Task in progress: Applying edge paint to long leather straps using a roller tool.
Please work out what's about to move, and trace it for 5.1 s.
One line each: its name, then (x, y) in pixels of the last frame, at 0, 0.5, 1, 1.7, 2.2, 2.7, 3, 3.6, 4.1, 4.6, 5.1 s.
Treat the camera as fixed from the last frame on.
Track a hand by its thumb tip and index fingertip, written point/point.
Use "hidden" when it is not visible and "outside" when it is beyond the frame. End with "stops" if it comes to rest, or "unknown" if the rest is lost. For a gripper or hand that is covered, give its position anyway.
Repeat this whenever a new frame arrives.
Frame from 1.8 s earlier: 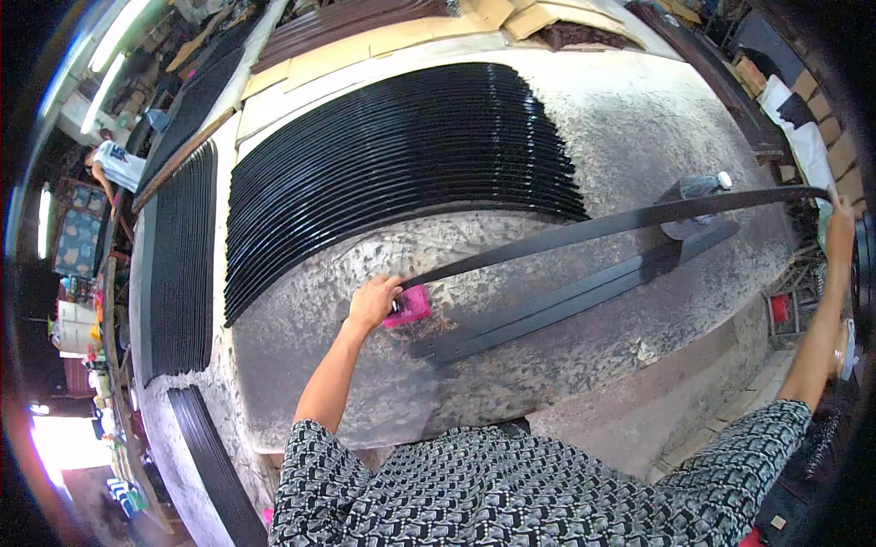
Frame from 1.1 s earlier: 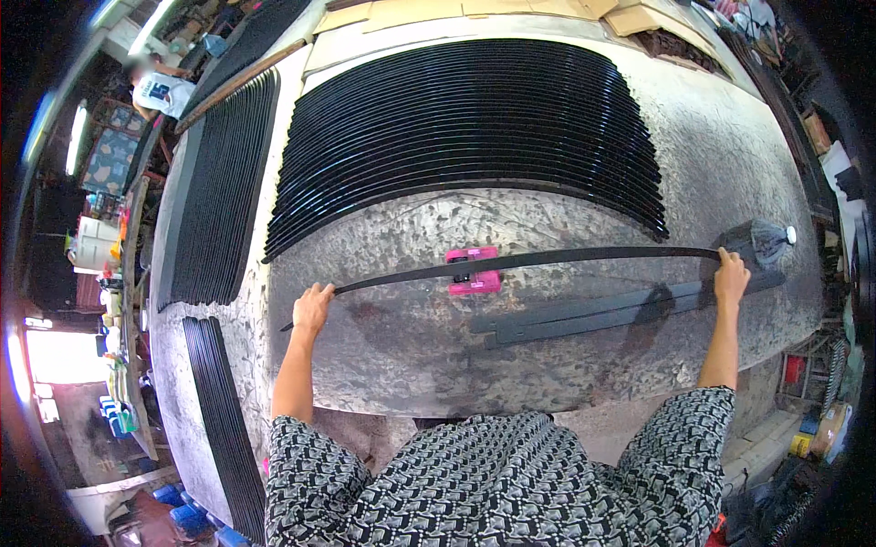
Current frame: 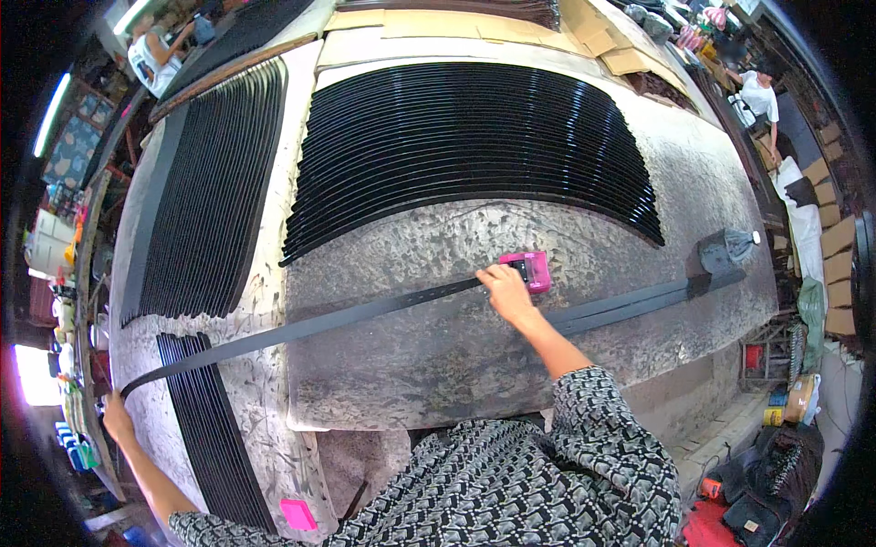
long black leather strap: (308, 327) (500, 264) (536, 213) (557, 203) (518, 212) (518, 208) (513, 203) (542, 201) (545, 201) (556, 201) (533, 199)
left hand: (116, 400)/(113, 389) (235, 349)/(235, 340) (330, 324)/(336, 323) (354, 328)/(344, 315) (428, 263)/(422, 242) (428, 255)/(422, 236) (439, 253)/(435, 232) (438, 252)/(434, 232) (436, 250)/(431, 230) (427, 254)/(415, 235) (399, 281)/(383, 266)
right hand: (493, 291)/(479, 273) (612, 276)/(609, 263) (637, 288)/(634, 285) (652, 251)/(658, 252) (544, 253)/(540, 232) (592, 233)/(593, 216) (600, 230)/(602, 213) (572, 243)/(574, 225) (628, 261)/(634, 250) (651, 261)/(670, 266) (647, 259)/(664, 263)

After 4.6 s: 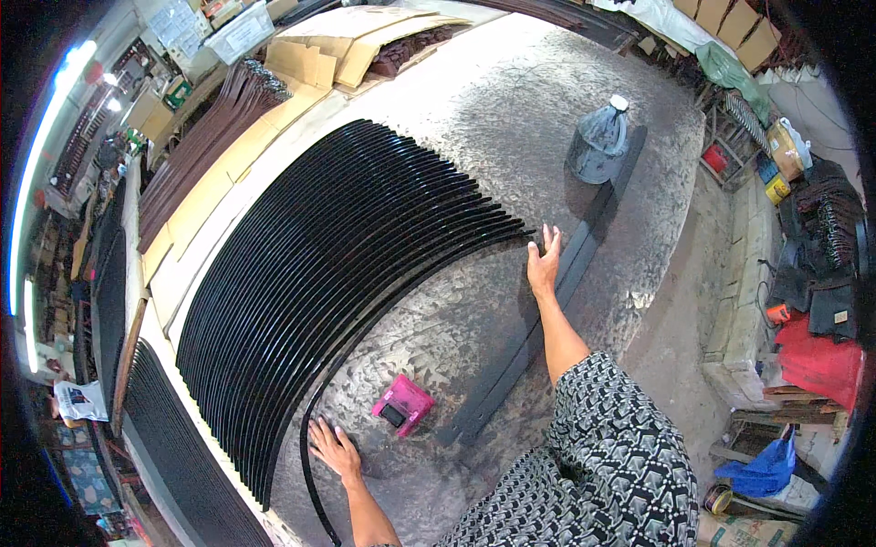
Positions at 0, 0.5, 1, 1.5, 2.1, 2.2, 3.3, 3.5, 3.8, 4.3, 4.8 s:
long black leather strap: (367, 325) (357, 338) (345, 360) (335, 362) (327, 380) (327, 377) (339, 345) stops
left hand: (338, 428)/(320, 418) (339, 461)/(321, 457) (346, 446)/(326, 437) (325, 444)/(307, 434) (306, 481)/(287, 479) (304, 477)/(285, 475) (455, 429)/(443, 414) (457, 426)/(445, 412) (462, 432)/(448, 419) (454, 433)/(443, 421) (475, 441)/(467, 433)
right hand: (532, 242)/(558, 224) (531, 237)/(552, 220) (367, 398)/(353, 389) (357, 390)/(339, 375) (366, 381)/(353, 367) (372, 367)/(362, 353) (473, 399)/(454, 389) (474, 399)/(456, 389) (471, 407)/(455, 400) (457, 421)/(436, 408) (428, 404)/(377, 389)

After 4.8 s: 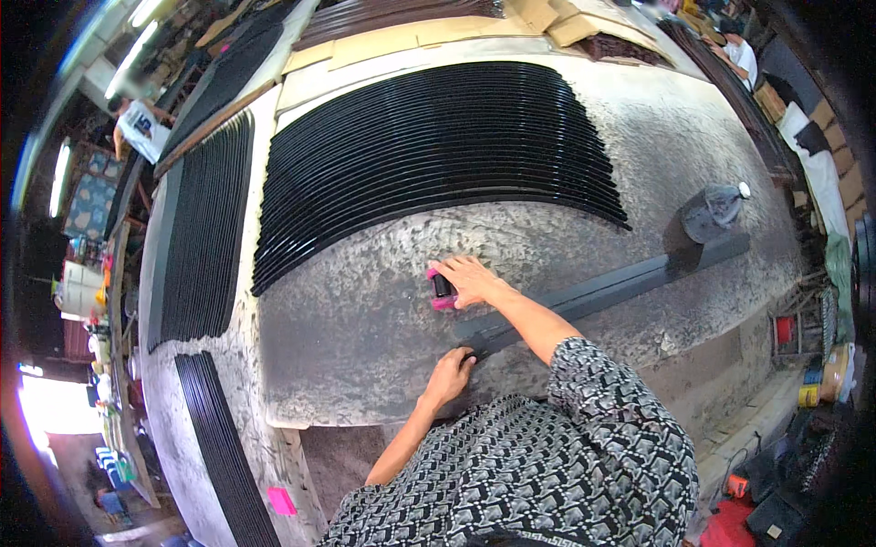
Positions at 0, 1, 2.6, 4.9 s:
pink edge paint roller tool: (446, 287) (465, 307) (460, 309) (459, 311)
long black leather strap: (623, 291) (611, 280) (413, 315) (647, 262)
left hand: (472, 359)/(469, 349) (450, 308)/(451, 305) (257, 368)/(256, 362) (454, 300)/(454, 291)
right hand: (459, 304)/(431, 262) (484, 309)/(468, 294) (485, 309)/(463, 298) (798, 249)/(791, 228)

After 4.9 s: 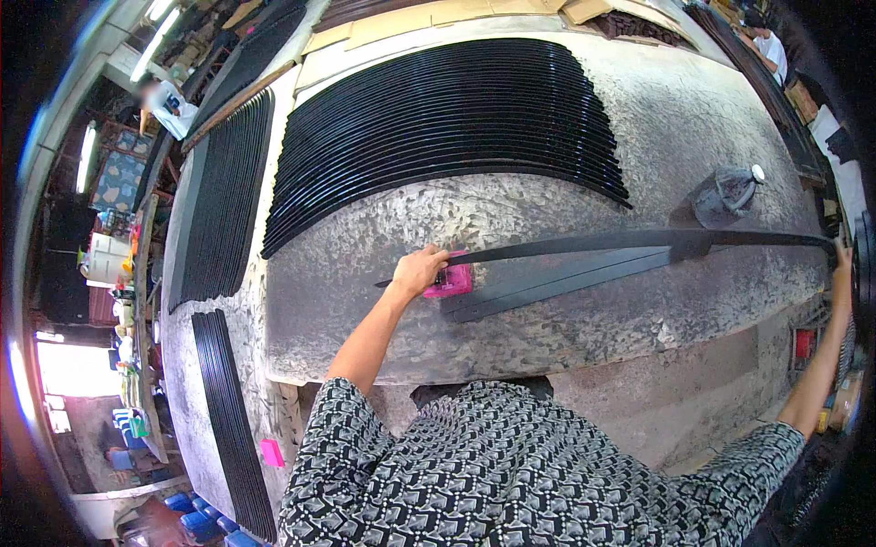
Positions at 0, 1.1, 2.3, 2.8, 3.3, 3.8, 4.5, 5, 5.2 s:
long black leather strap: (637, 238) (345, 297) (404, 214) (412, 216) (419, 211) (434, 182) (446, 183) stops
left hand: (430, 269)/(432, 260) (228, 355)/(227, 351) (292, 314)/(296, 307) (293, 315)/(293, 309) (387, 259)/(381, 239) (385, 239)/(380, 219) (356, 268)/(344, 253) unknown
right hand: (812, 242)/(805, 217) (539, 263)/(524, 248) (589, 269)/(590, 254) (604, 252)/(614, 255) (472, 241)/(470, 219) (517, 218)/(523, 198) (599, 222)/(618, 214) (606, 221)/(639, 223) (606, 219)/(638, 224)

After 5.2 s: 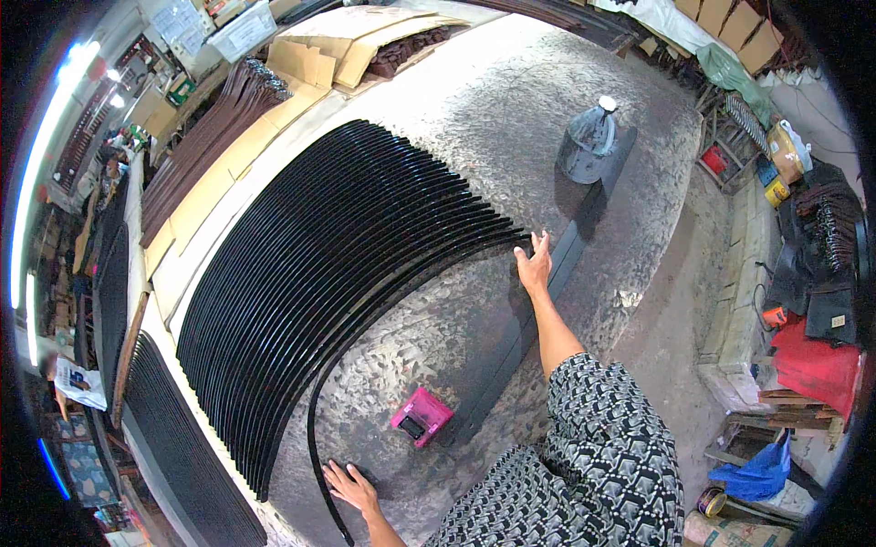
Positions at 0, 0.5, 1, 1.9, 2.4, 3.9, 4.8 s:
long black leather strap: (363, 325) (347, 347) (334, 360) (335, 350) stops
long black leather strap: (523, 335) (523, 335) (523, 335) (522, 332) (522, 331) (490, 381) (368, 478)
right hand: (515, 248)/(543, 229) (375, 378)/(362, 368) (348, 402)/(333, 381) (445, 352)/(434, 326) (475, 384)/(457, 374) (431, 403)/(405, 408) (439, 394)/(410, 400)

